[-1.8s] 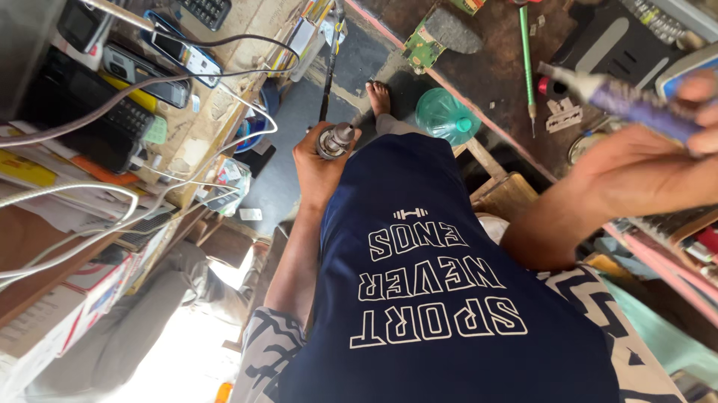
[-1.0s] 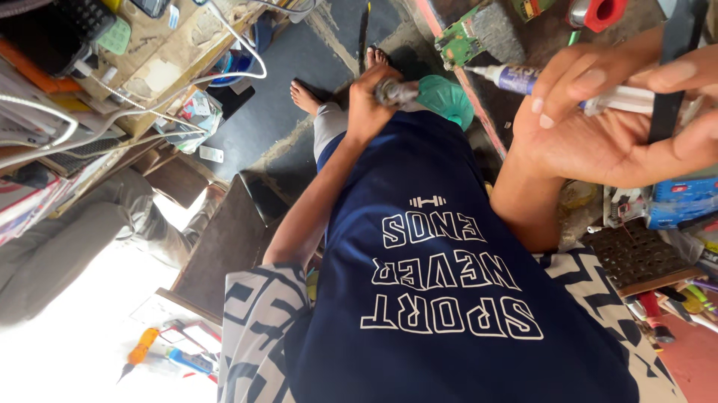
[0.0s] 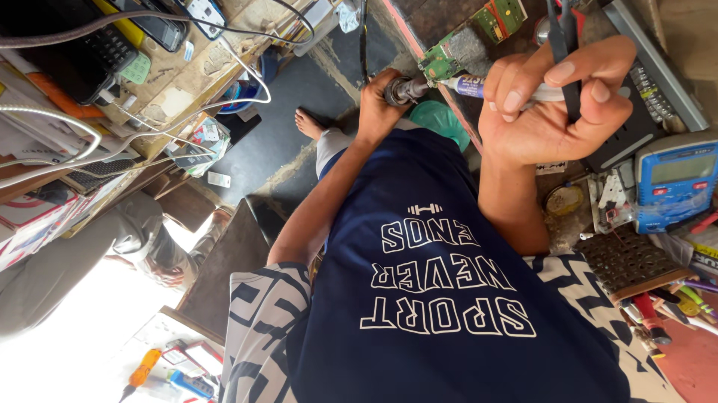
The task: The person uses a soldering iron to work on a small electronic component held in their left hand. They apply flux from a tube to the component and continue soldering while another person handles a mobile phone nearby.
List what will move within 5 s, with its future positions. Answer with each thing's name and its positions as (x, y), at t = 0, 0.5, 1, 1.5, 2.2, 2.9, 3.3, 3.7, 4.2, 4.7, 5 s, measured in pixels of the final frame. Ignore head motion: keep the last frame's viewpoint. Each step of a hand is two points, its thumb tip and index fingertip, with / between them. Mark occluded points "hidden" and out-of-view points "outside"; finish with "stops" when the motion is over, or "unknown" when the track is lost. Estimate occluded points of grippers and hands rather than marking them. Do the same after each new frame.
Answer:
hot air soldering gun: (402, 91) (403, 90) (403, 90) (403, 89) (403, 90) (399, 96) (397, 97) (395, 98) (391, 96) (386, 101) (386, 99)
flux paste syringe: (491, 88) (485, 85) (482, 85) (483, 87) (483, 92) (642, 101) (694, 120) (643, 93) (625, 120) (617, 122) (604, 122)
black tweezers: (567, 62) (567, 57) (566, 60) (567, 63) (567, 62) (638, 94) (674, 110) (716, 129) (672, 162) (652, 195) (640, 216)
left hand: (414, 96)/(407, 83) (417, 96)/(406, 85) (418, 95)/(407, 85) (416, 96)/(408, 83) (419, 95)/(410, 85) (411, 99)/(404, 84) (414, 96)/(400, 89) (416, 99)/(400, 93) stops
right hand: (611, 87)/(565, 77) (610, 80)/(564, 73) (610, 82)/(563, 75) (614, 82)/(562, 78) (618, 85)/(564, 79) outside/(717, 156) outside (666, 106)/outside (626, 144)/(692, 143) (587, 147)/(647, 131) (578, 147)/(639, 127)

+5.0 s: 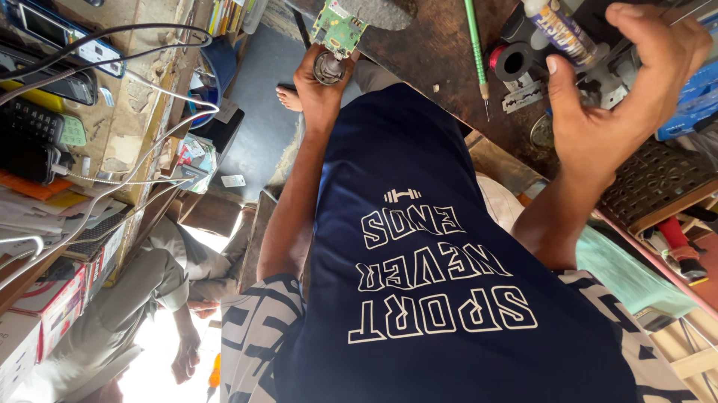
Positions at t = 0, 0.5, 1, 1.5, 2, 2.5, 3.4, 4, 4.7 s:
hot air soldering gun: (329, 67) (327, 67) (326, 68) (324, 70) (312, 78) (303, 83) (303, 83) (292, 92) (254, 112)
black tweezers: (635, 143) (610, 198) (455, 111) (480, 124) (573, 156) (592, 193) (597, 204) (453, 71) (465, 89)
tiny metal component: (436, 87) (436, 87) (436, 87) (457, 111) (491, 148) (499, 179) (501, 188) (455, 118) (419, 62)
left hand: (354, 56)/(340, 59) (351, 58)/(340, 61) (353, 58)/(337, 61) (350, 58)/(336, 62) (338, 65)/(328, 71) (332, 67)/(322, 73) (332, 67)/(322, 74) (322, 72)/(312, 83) (293, 82)/(282, 93)
right hand: (547, 67)/(613, 24) (545, 169)/(561, 143) (445, 104)/(446, 86) (446, 104)/(458, 100) (500, 148)/(515, 127) (512, 178)/(530, 157) (505, 183)/(528, 166) (416, 67)/(431, 57) (421, 78)/(435, 68)

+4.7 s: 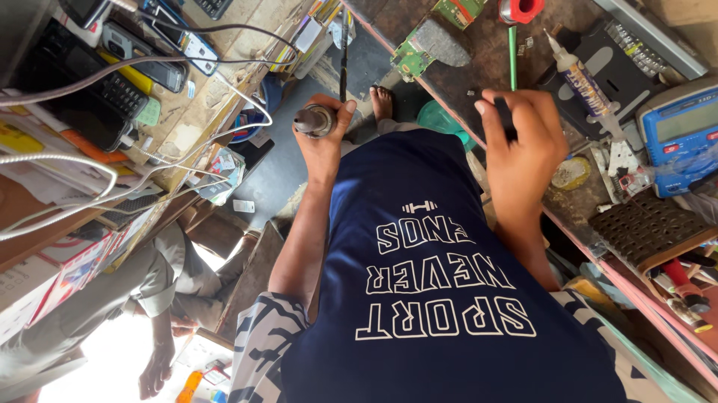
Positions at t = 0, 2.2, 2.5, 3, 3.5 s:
black tweezers: (505, 118) hidden hidden (332, 164) (260, 161)
left hand: (354, 103)/(342, 111) (266, 126)/(273, 114) (308, 145)/(293, 126) (348, 171)/(346, 148) (276, 167)/(265, 154)
right hand: (470, 105)/(483, 99) outside (293, 126)/(269, 116) (323, 169)/(306, 135) (274, 115)/(260, 98)

